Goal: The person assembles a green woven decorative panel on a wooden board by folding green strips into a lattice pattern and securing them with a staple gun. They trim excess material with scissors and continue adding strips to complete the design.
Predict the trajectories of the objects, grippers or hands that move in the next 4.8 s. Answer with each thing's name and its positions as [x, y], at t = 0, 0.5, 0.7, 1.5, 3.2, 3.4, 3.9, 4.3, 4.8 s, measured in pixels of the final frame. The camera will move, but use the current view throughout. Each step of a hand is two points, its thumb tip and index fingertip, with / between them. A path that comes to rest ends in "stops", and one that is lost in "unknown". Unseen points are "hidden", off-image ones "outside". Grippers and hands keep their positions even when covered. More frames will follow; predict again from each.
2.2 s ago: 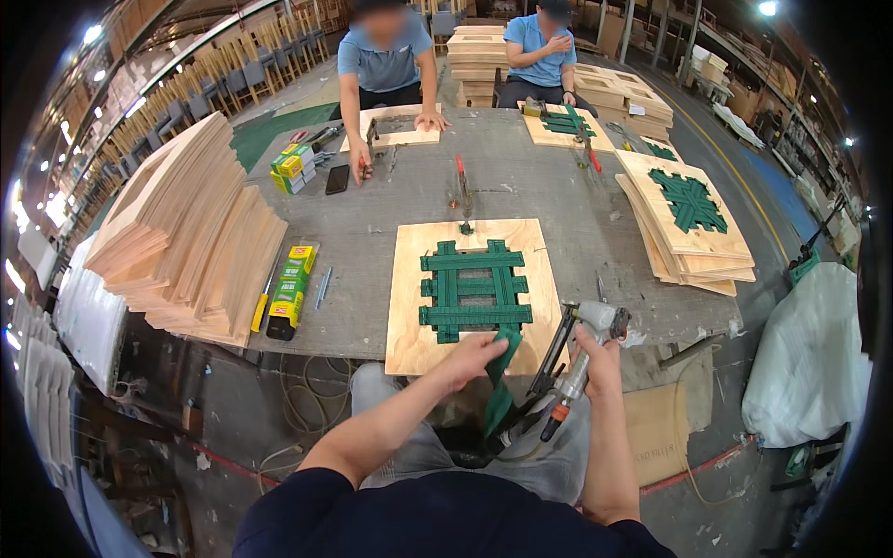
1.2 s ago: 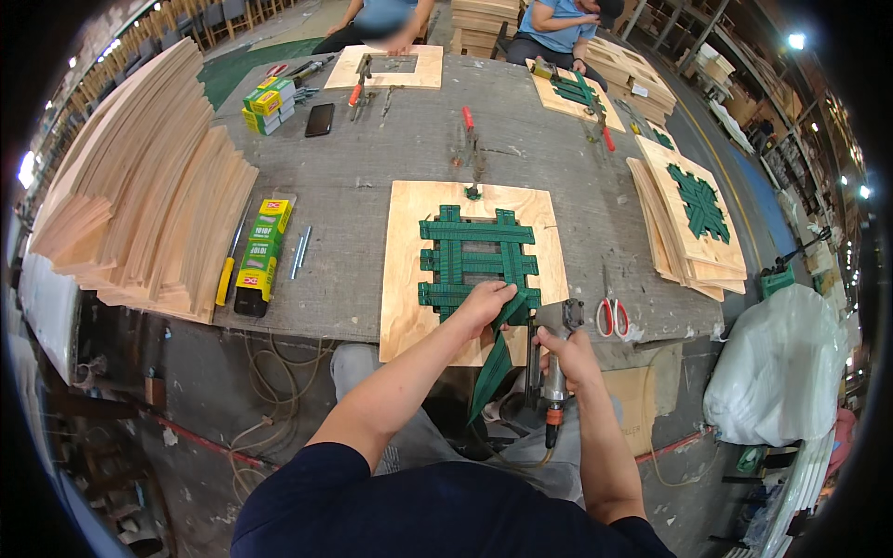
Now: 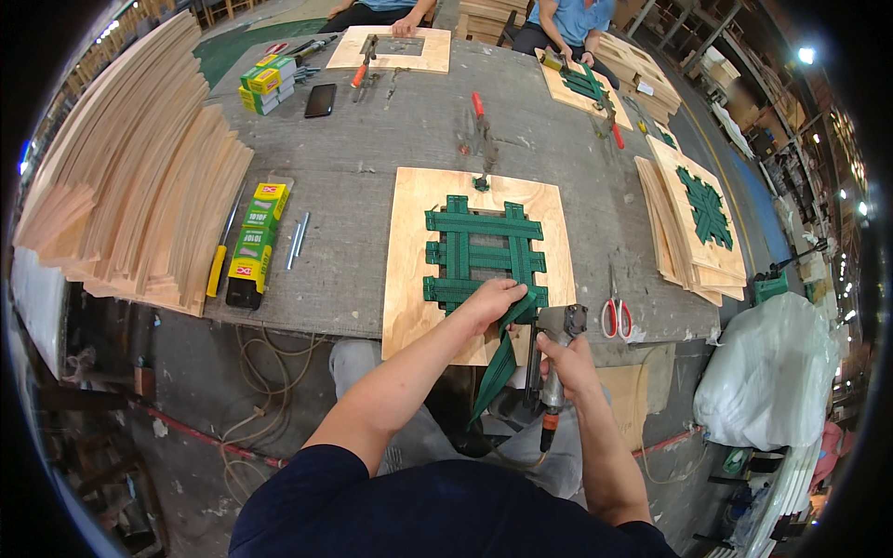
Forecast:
pneumatic staple gun: [554, 352] [543, 350] [548, 353] [576, 289] [588, 298] stops
red and white scissors: [615, 310] [615, 310] [615, 310] [615, 310] [561, 339] [555, 340] [595, 331] [633, 321] [633, 321]
long green webbing strap: [501, 357] [500, 356] [501, 357] [488, 375] [496, 351] [493, 362] [469, 345] [474, 409] [461, 442]
left hand: [527, 285]/[529, 298] [526, 282]/[529, 296] [526, 285]/[529, 298] [526, 324]/[515, 319] [512, 285]/[511, 299] [515, 294]/[513, 311] [477, 316]/[478, 329] [466, 411]/[474, 398] [460, 478]/[458, 477]
right hand: [539, 334]/[541, 335] [524, 336]/[526, 334] [534, 338]/[537, 336] [576, 276]/[581, 286] [555, 352]/[567, 325] [550, 351]/[565, 325] [580, 327]/[600, 311] [590, 331]/[592, 325] [507, 485]/[492, 479]

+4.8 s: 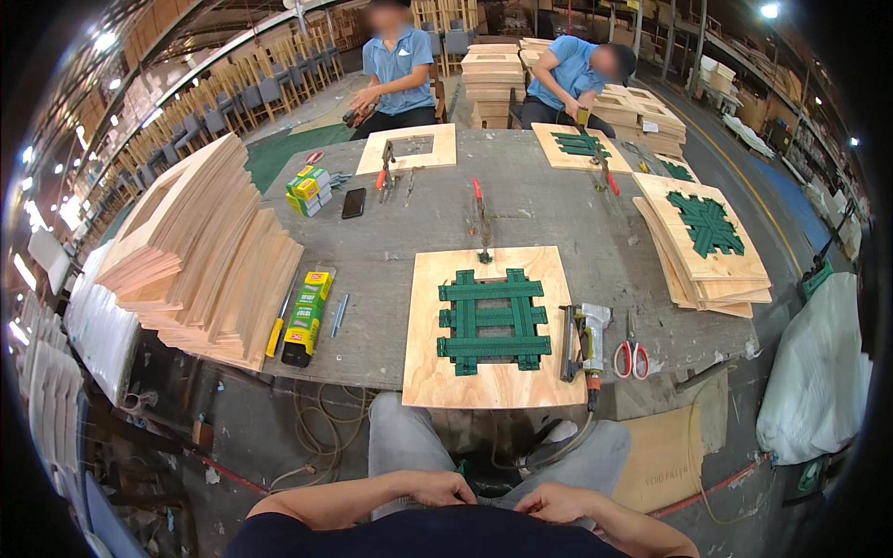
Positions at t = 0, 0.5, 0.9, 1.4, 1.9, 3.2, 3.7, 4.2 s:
long green webbing strap: [474, 481] [465, 481] [474, 478] [455, 487] [470, 367] [506, 426] [497, 384] [499, 375]
left hand: [471, 513]/[472, 515] [463, 525]/[465, 523] [472, 522]/[472, 516] [438, 509]/[448, 508] [467, 360]/[486, 341] [489, 401]/[515, 390] [492, 326]/[504, 329] [498, 316]/[494, 313]
right hand: [522, 525]/[509, 520] [510, 526]/[502, 518] [519, 530]/[512, 525] [521, 528]/[518, 525] [588, 336]/[597, 328] [518, 454]/[500, 452] [490, 433]/[486, 432] [511, 424]/[518, 408]

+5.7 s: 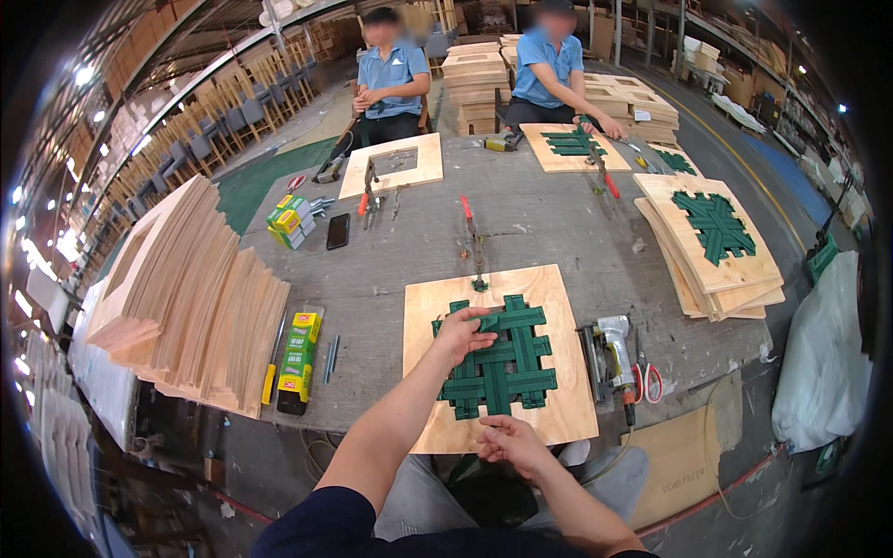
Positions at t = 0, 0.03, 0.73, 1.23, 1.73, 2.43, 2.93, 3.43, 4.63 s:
pneumatic staple gun: [611, 356] [611, 356] [611, 356] [611, 356] [611, 356] [611, 356] [628, 355] [538, 315] [513, 320]
long green webbing strap: [494, 377] [497, 377] [501, 394] [502, 391] [506, 388] [503, 390] [514, 391] [513, 397] [517, 404]
left hand: [480, 319]/[489, 311] [480, 321]/[490, 313] [487, 319]/[491, 324] [492, 327]/[490, 321] [480, 318]/[480, 305] [492, 327]/[486, 305] stops
right hand: [490, 426]/[485, 417] [492, 424]/[486, 416] [502, 325]/[502, 318] [504, 322]/[503, 317] [500, 302]/[500, 302] [596, 318]/[604, 315] [627, 350]/[637, 337] [526, 295]/[535, 294] [493, 297]/[500, 297]

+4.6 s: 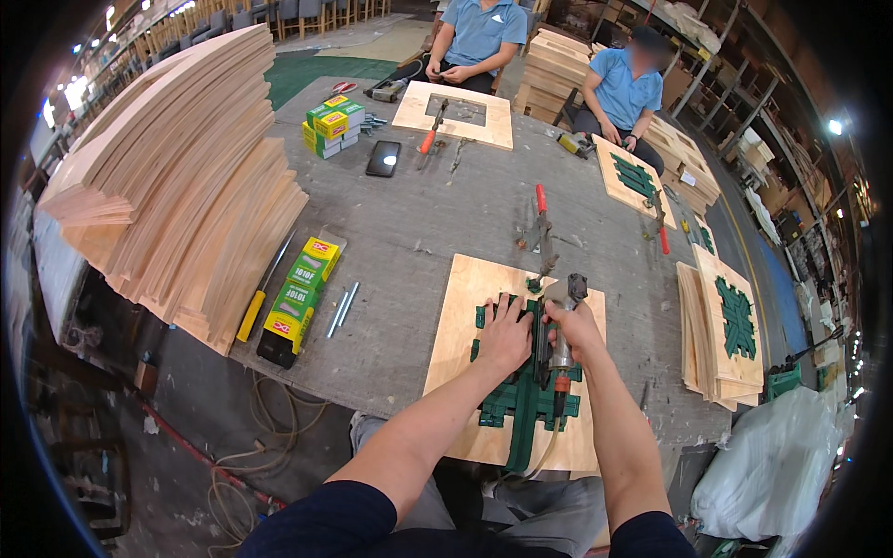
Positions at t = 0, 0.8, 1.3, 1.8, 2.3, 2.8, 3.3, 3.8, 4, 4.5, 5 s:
pneumatic staple gun: [560, 335] [556, 335] [568, 338] [589, 353] [594, 348] stops
long green webbing strap: [525, 416] [526, 417] [527, 418] [522, 413] [509, 419] [517, 453] [515, 442] [511, 446] [510, 449] [511, 458] [507, 456]
left hand: [528, 332]/[529, 312] [529, 332]/[524, 323] [530, 333]/[527, 324] [504, 428]/[509, 425] [508, 466]/[507, 465] [490, 528]/[477, 525] [492, 457]/[529, 432] [494, 456]/[536, 439] [490, 454]/[531, 443] [492, 455]/[532, 451] [488, 459]/[529, 451]
right hand: [545, 303]/[549, 305] [538, 307]/[542, 309] [550, 309]/[555, 310] [592, 326]/[592, 334] [587, 397]/[581, 395] [523, 429]/[506, 435] [509, 453]/[495, 463] [506, 460]/[491, 473] [505, 466]/[490, 478] [507, 474]/[492, 486] [497, 473]/[486, 485]

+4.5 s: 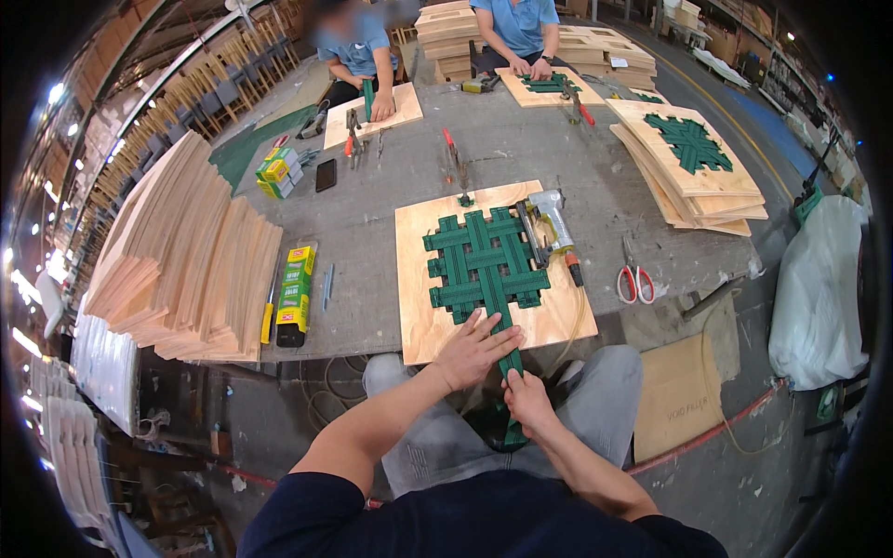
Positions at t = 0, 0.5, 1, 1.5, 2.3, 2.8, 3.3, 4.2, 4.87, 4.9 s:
pneumatic staple gun: [547, 227] [547, 227] [547, 227] [547, 227] [564, 227] [532, 333] [525, 339] [534, 341] [525, 332] [525, 333]
long green webbing strap: [508, 352] [507, 354] [503, 336] [503, 329] [515, 336] [519, 331] [521, 332] [509, 333] [479, 337] [479, 338]
left hand: [492, 357]/[523, 337] [490, 363]/[521, 339] [512, 371]/[509, 370] [517, 358]/[511, 348] [519, 363]/[516, 345] [519, 357]/[517, 343] [521, 356]/[518, 344] [519, 359]/[523, 359] [492, 271]/[502, 281] [494, 272]/[503, 282]
right hand: [511, 369]/[503, 386] [509, 375]/[505, 392] [505, 370]/[501, 386] [508, 411]/[509, 402] [556, 224]/[564, 214] [523, 327]/[526, 326] [514, 336]/[520, 330] [525, 334]/[532, 329] [515, 324]/[523, 321] [515, 325]/[523, 321]

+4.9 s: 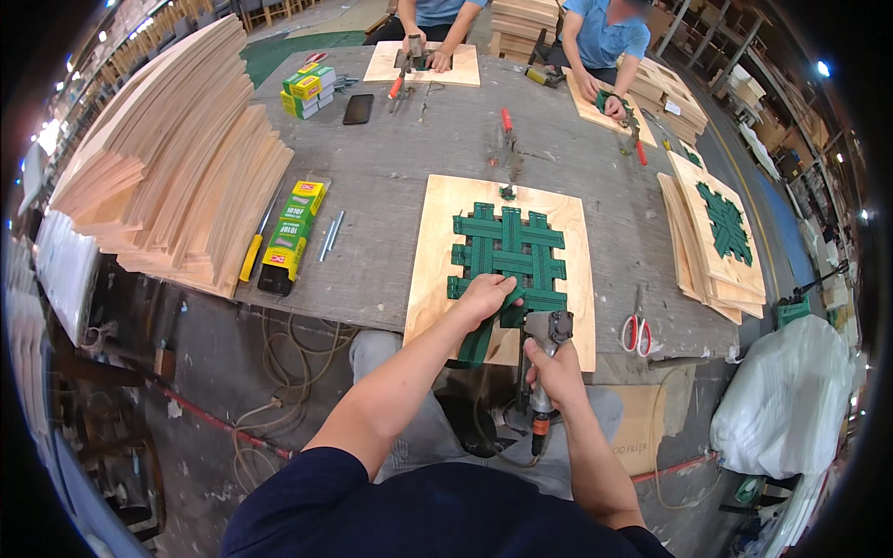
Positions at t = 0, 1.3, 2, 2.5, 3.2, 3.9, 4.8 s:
pneumatic staple gun: [540, 357] [584, 330] [601, 311] [601, 311] [601, 311] [601, 311] [613, 298]
red and white scissors: [636, 325] [636, 325] [629, 316] [614, 330] [551, 338] [624, 313] [647, 329]
long green webbing strap: [477, 338] [493, 332] [462, 336] [469, 337] [472, 335] [452, 337] [440, 394]
left hand: [515, 277]/[518, 289] [498, 328]/[496, 323] [475, 296]/[483, 309] [487, 287]/[492, 302] [497, 281]/[499, 295] [449, 317]/[463, 303] [433, 371]/[442, 367]
right hand: [526, 342]/[532, 338] [578, 302]/[572, 305] [625, 327]/[640, 316] [604, 336]/[617, 307] [550, 348]/[553, 326] [613, 314]/[628, 302] [614, 293]/[626, 290]

